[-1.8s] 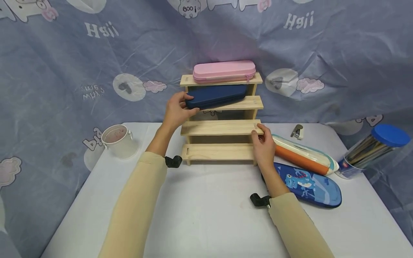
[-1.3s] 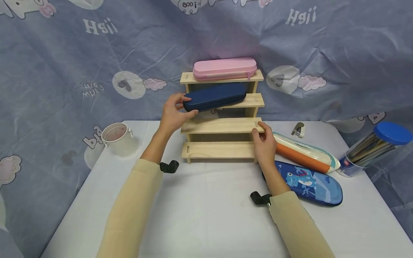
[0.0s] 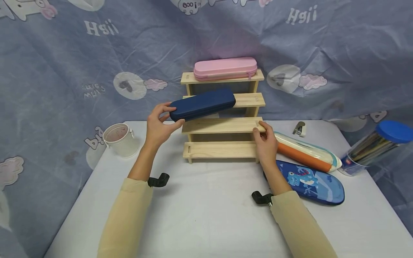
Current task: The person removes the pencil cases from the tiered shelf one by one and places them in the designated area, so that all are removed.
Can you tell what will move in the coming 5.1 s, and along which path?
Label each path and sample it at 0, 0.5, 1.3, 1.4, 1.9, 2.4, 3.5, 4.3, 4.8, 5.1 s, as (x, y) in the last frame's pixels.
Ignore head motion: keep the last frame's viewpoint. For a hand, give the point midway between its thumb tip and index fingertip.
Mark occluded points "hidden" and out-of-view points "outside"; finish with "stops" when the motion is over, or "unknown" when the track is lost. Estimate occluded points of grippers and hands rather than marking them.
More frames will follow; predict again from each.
navy blue pencil case: (203, 105) (195, 109) (181, 120) (179, 122) (172, 129) (165, 133) (150, 140) (153, 145) (156, 148) (156, 151)
left hand: (184, 115) (176, 120) (161, 134) (159, 135) (153, 144) (146, 150) (133, 160) (138, 161) (141, 163) (142, 165)

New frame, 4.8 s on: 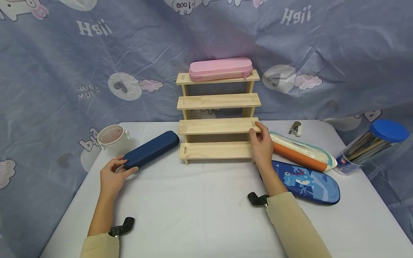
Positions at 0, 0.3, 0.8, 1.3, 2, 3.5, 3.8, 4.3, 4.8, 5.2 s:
navy blue pencil case: (151, 150) (151, 152) (153, 152) (171, 143) stops
left hand: (137, 164) (137, 166) (136, 166) (132, 155) (140, 132) (165, 108) (174, 97) (181, 83) (190, 73) (194, 64)

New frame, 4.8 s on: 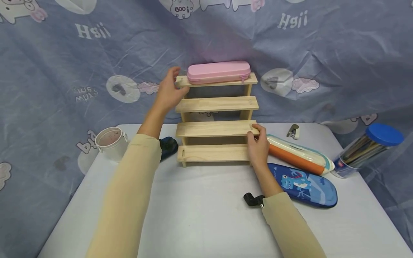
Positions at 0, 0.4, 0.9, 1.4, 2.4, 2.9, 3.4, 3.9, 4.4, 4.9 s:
pink pencil case: (219, 72) (219, 72) (219, 72) (218, 73) (207, 79) (205, 83) (203, 87) (199, 96) (195, 107) (193, 114)
left hand: (188, 76) (193, 67) (200, 72) (199, 79) (188, 87) (185, 92) (181, 99) (178, 108) (174, 119) (171, 126)

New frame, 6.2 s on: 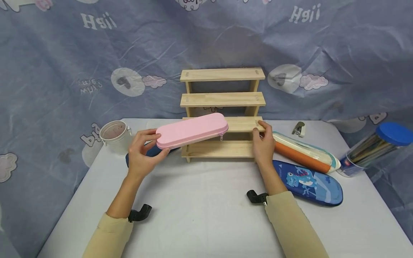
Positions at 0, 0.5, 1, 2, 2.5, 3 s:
pink pencil case: (192, 131) (189, 139) (176, 150) (148, 160) (144, 169) (147, 172)
left hand: (167, 144) (165, 154) (153, 166) (125, 180) (122, 189) (127, 189)

